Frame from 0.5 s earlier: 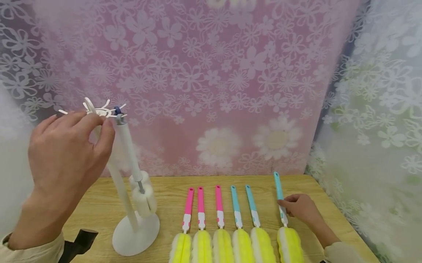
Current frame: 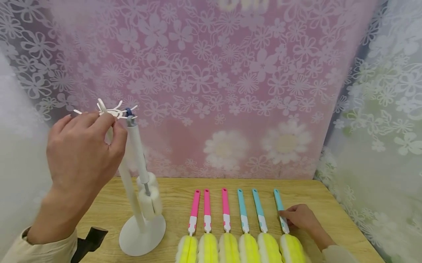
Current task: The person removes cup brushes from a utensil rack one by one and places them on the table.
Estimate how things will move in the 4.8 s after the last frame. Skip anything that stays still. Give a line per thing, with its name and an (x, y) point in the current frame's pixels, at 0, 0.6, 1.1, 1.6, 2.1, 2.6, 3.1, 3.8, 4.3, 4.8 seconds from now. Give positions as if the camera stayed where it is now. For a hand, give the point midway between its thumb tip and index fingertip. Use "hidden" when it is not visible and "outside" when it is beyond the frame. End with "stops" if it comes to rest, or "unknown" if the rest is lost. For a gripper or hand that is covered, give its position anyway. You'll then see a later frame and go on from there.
white-handled white sponge brush: (142, 171) (142, 171) (142, 171) (142, 171) (139, 170) (146, 169) (210, 154) (312, 164) (321, 208) (302, 223)
right hand: (285, 215) (282, 215) (275, 195) (192, 177) (143, 168) (149, 169) (212, 154) (312, 160) (320, 193) (300, 215)

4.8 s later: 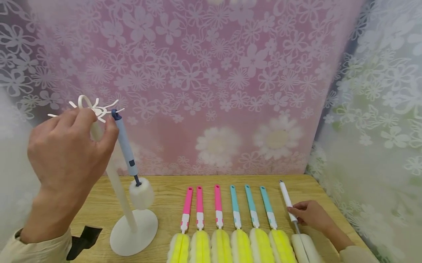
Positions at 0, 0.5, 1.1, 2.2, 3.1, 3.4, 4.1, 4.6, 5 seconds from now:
blue-handled white sponge brush: (131, 161) (131, 161) (131, 161) (131, 161) (124, 168) (130, 164) (229, 136) (312, 160) (326, 197)
left hand: (103, 122) (103, 121) (106, 114) (99, 118) stops
right hand: (292, 210) (288, 214) (297, 202) (149, 168) (127, 162) (132, 158) (230, 132) (313, 149) (323, 180)

